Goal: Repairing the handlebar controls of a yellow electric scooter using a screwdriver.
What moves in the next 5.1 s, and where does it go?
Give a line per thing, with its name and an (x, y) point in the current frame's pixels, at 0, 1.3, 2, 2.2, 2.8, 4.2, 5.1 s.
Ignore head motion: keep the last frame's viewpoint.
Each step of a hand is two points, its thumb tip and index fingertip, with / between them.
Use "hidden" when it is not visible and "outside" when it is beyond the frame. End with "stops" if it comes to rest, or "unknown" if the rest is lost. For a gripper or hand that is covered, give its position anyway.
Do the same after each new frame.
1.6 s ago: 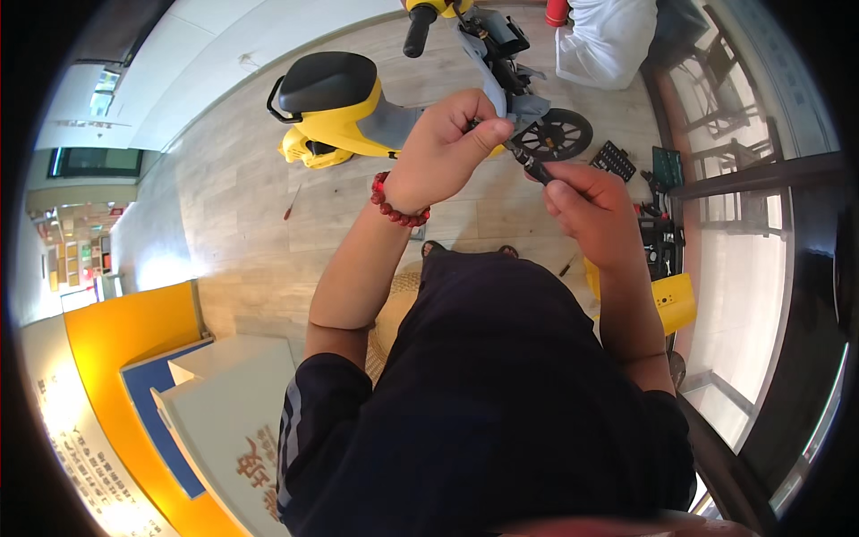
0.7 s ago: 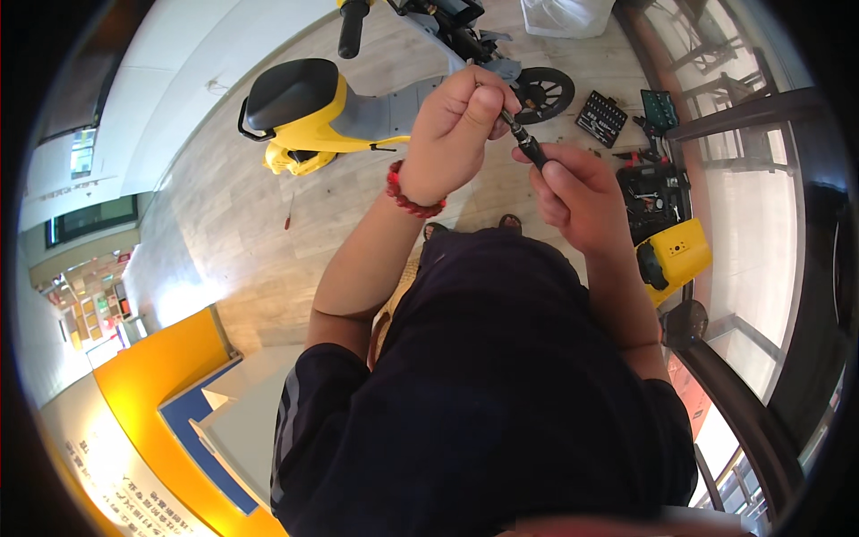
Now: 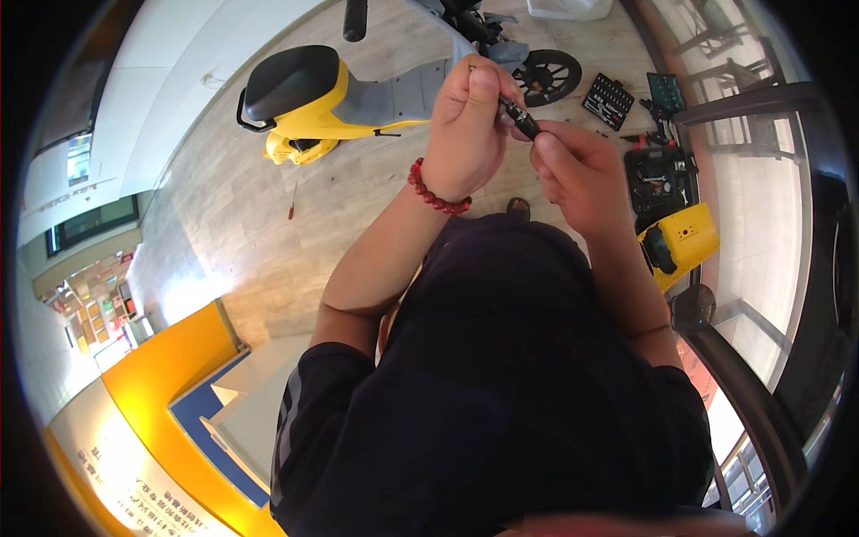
black-handled ratchet screwdriver: (528, 126) (668, 159) (710, 125) (710, 106) (636, 4) outside hidden
left hand: (474, 71)/(503, 86) (534, 89)/(544, 85) (586, 36)/(592, 34) (574, 20)/(583, 25) outside outside unknown
right hand: (541, 136)/(523, 144) (674, 170)/(661, 163) (714, 133)/(704, 127) (714, 111)/(706, 105) (642, 8)/(630, 5) outside unknown

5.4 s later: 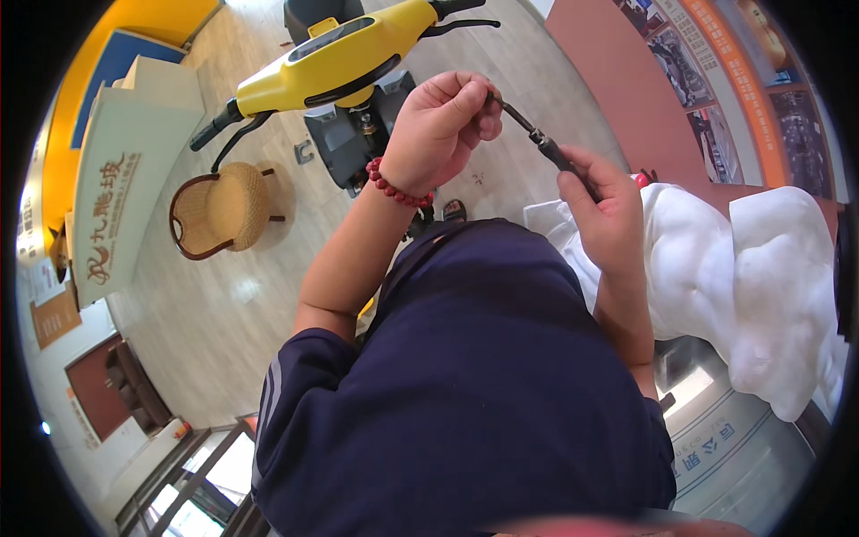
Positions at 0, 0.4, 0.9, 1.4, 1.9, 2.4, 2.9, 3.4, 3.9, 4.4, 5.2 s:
black-handled ratchet screwdriver: (552, 150) (533, 140) (516, 136) (512, 130) (511, 136) (518, 109) (533, 117) (494, 136) (475, 179) (459, 219) (436, 109)
small dark screw: (495, 97) (477, 89) (468, 91) (464, 80) (460, 68) (455, 55) (476, 65) hidden hidden hidden hidden
left hand: (472, 87)/(488, 91) (458, 75)/(472, 82) (455, 77)/(461, 88) (456, 74)/(461, 84) (460, 86)/(456, 96) (441, 41)/(450, 51) (466, 49)/(471, 60) (458, 82)/(461, 87) (447, 141)/(450, 142) (431, 195)/(429, 189) (407, 86)/(413, 83)
right hand: (562, 179)/(559, 155) (545, 165)/(542, 142) (534, 164)/(531, 135) (523, 154)/(525, 130) (525, 159)/(519, 141) (539, 135)/(528, 120) (550, 147)/(548, 116) (499, 149)/(488, 133) (482, 186)/(474, 181) (467, 225)/(456, 220) (437, 128)/(430, 120)

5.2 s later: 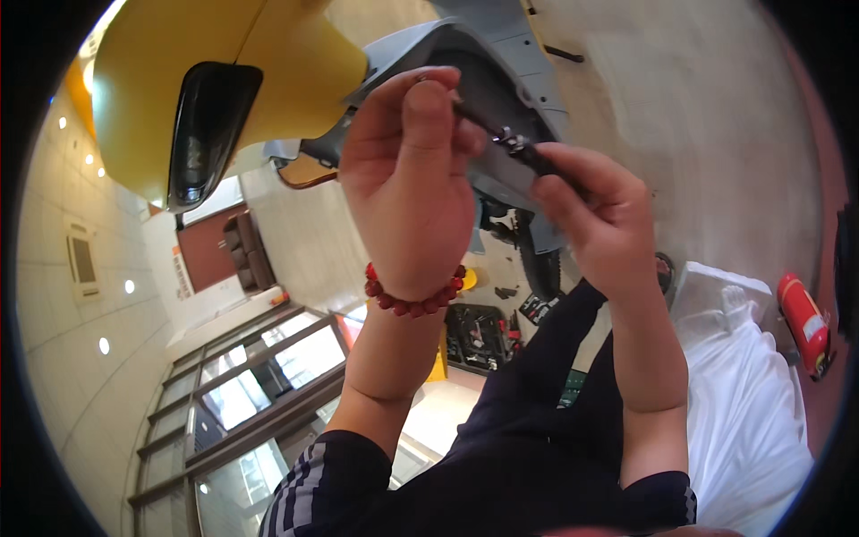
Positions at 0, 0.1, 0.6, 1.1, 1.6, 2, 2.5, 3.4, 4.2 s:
black-handled ratchet screwdriver: (529, 156) (531, 157) (513, 240) (516, 276) (557, 238) (561, 207) (497, 123) (444, 94) (410, 94)
small dark screw: hidden hidden (419, 184) (452, 169) (485, 154) (490, 124) (343, 30) hidden hidden
left hand: (402, 103)/(442, 79) (390, 105)/(441, 77) (407, 202)/(444, 178) (434, 224)/(451, 209) (478, 158)/(500, 146) (467, 132)/(509, 121) (319, 56)/(380, 1) (306, 40)/(353, 9) (319, 75)/(355, 43)
right hand: (536, 192)/(529, 162) (539, 189)/(533, 161) (520, 260)/(518, 235) (518, 295)/(520, 266) (551, 266)/(556, 234) (555, 235)/(559, 209) (516, 174)/(513, 136) (471, 134)/(472, 103) (443, 114)/(433, 97)

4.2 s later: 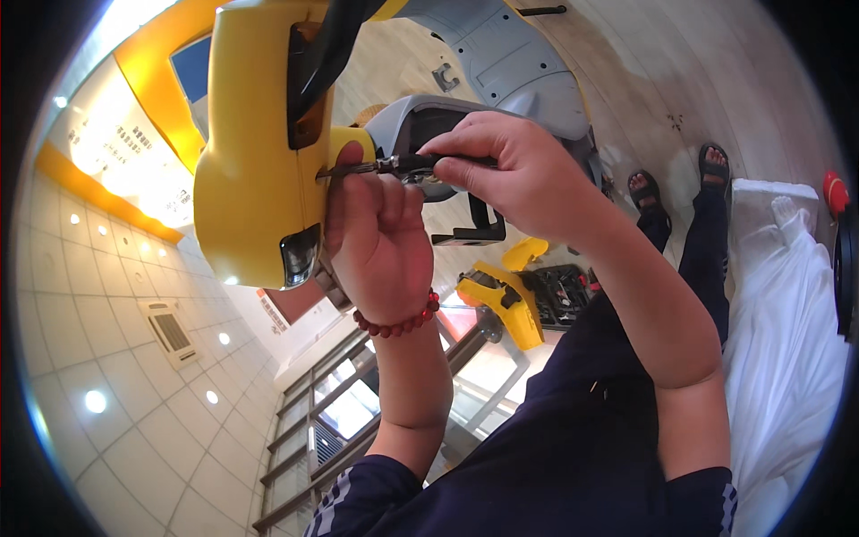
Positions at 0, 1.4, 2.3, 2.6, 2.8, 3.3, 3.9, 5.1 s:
black-handled ratchet screwdriver: (409, 164) (397, 180) (392, 176) (391, 187) (401, 173) (413, 162) (410, 161) (493, 239)
left hand: (344, 183)/(355, 144) (322, 177)/(341, 148) (323, 185)/(343, 150) (316, 184)/(335, 157) (327, 168)/(344, 142) (344, 164)/(360, 145) (332, 165)/(343, 133) (391, 236)/(389, 230)
right hand: (439, 167)/(428, 152) (479, 179)/(457, 170) (445, 182)/(440, 167) (454, 187)/(438, 181) (462, 153)/(438, 152) (479, 157)/(464, 166) (450, 171)/(442, 159) (536, 248)/(520, 227)

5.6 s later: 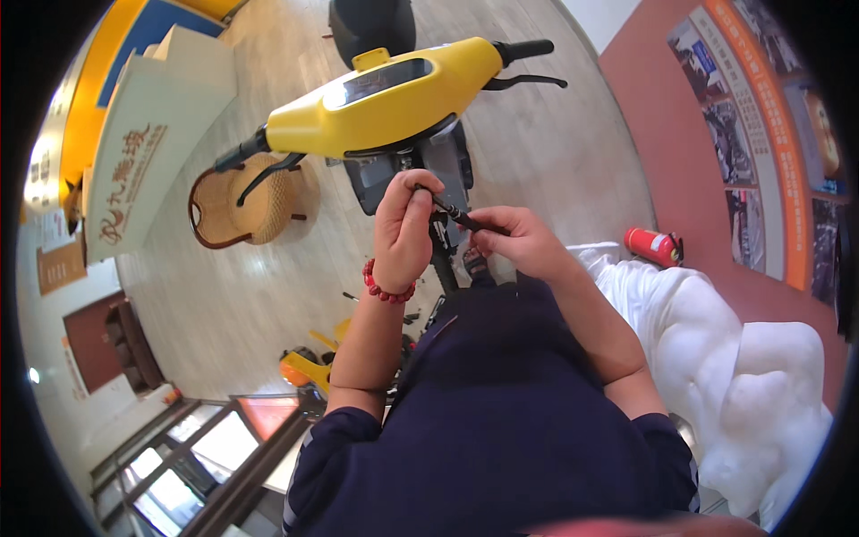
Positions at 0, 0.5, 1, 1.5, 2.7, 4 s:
black-handled ratchet screwdriver: (466, 220) (389, 277) (383, 307) (382, 315) (355, 315) (396, 373)
left hand: (419, 192)/(435, 188) (342, 224)/(349, 234) (342, 266)/(348, 274) (340, 273)/(346, 282) (323, 281)/(327, 287) (357, 365)/(363, 369)
right hand: (476, 240)/(461, 226) (443, 171)/(433, 116) (455, 104)/(437, 59) (459, 105)/(440, 58) (577, 271)/(577, 268) (554, 221)/(554, 215)

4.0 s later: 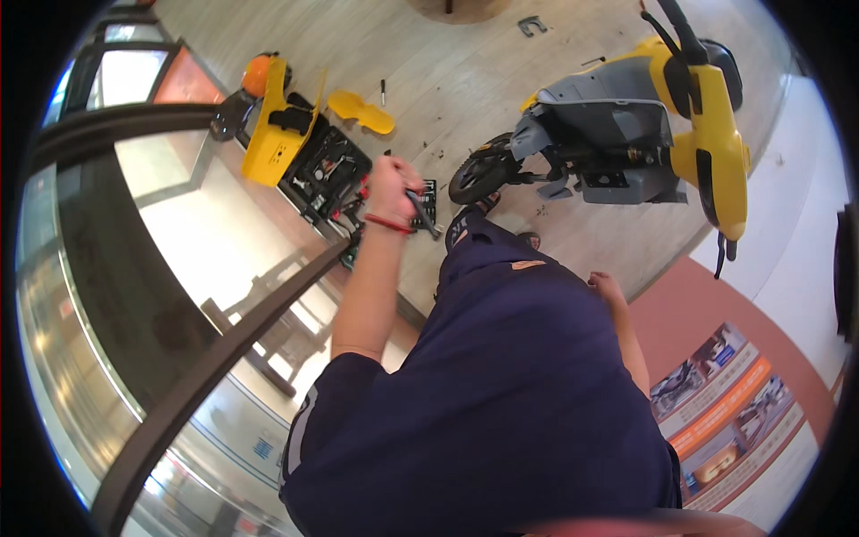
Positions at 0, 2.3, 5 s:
black-handled ratchet screwdriver: (419, 209) (480, 210) (511, 190)
left hand: (397, 156)/(398, 167) (475, 148)/(475, 158) (530, 135)/(528, 146)
right hand: (590, 276)/(588, 272) (579, 300)/(578, 297) (684, 495)/(690, 499)

